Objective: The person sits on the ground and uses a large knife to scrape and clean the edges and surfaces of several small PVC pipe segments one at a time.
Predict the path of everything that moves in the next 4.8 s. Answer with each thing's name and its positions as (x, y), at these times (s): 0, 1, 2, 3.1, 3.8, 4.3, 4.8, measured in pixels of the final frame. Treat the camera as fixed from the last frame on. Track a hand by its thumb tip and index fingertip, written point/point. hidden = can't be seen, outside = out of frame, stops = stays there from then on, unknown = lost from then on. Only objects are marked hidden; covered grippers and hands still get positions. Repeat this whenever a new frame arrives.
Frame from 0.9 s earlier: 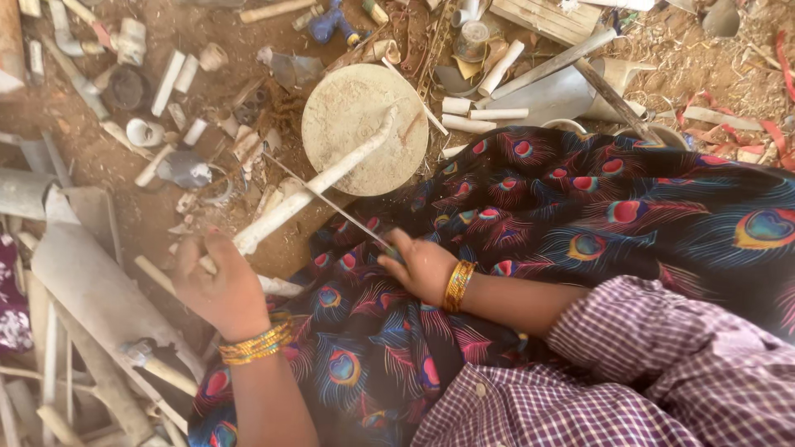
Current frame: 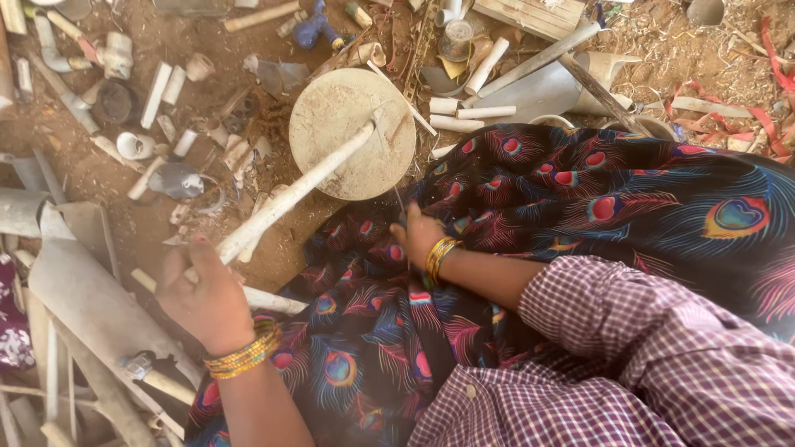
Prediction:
L-shaped white PVC pipe: (276, 210) (277, 223) (296, 238) (312, 232) (263, 226) (249, 216) (237, 212)
large knife with green handle: (399, 202) (340, 225) (384, 194) (415, 162) (379, 166) (388, 171) (389, 174)
left hand: (194, 240)/(212, 250) (262, 236)/(222, 251) (297, 269)/(276, 227) (321, 296)/(324, 252) (237, 226)/(202, 200) (239, 221)/(236, 208) (212, 222)/(209, 217)
right hand: (390, 236)/(408, 223) (380, 262)/(383, 242) (396, 231)/(404, 210) (443, 194)/(441, 169) (418, 208)/(423, 187) (401, 206)/(415, 190) (399, 211)/(407, 208)

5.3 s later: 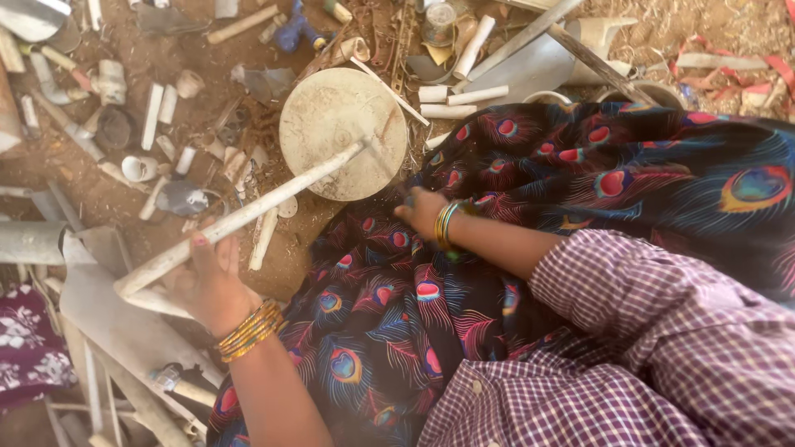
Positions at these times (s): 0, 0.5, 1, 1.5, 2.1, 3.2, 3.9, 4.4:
L-shaped white PVC pipe: (226, 226) (220, 236) (218, 234) (216, 225) (220, 229) (210, 235) (208, 238) (217, 232)
large knife with green handle: (389, 171) (383, 172) (383, 173) (381, 175) (389, 175) (380, 174) (367, 175) (387, 172)
left hand: (194, 240)/(185, 236) (199, 246)/(180, 237) (198, 242)/(179, 239) (193, 242)/(168, 250) (189, 237)/(187, 242) (186, 242)/(154, 247) (189, 244)/(162, 249) (185, 242)/(163, 248)
right hand: (401, 209)/(418, 200) (399, 214)/(414, 202) (403, 215)/(415, 200) (389, 211)/(400, 211) (394, 217)/(409, 212) (389, 217)/(405, 219) (383, 208)/(396, 204) (389, 218)/(402, 219)

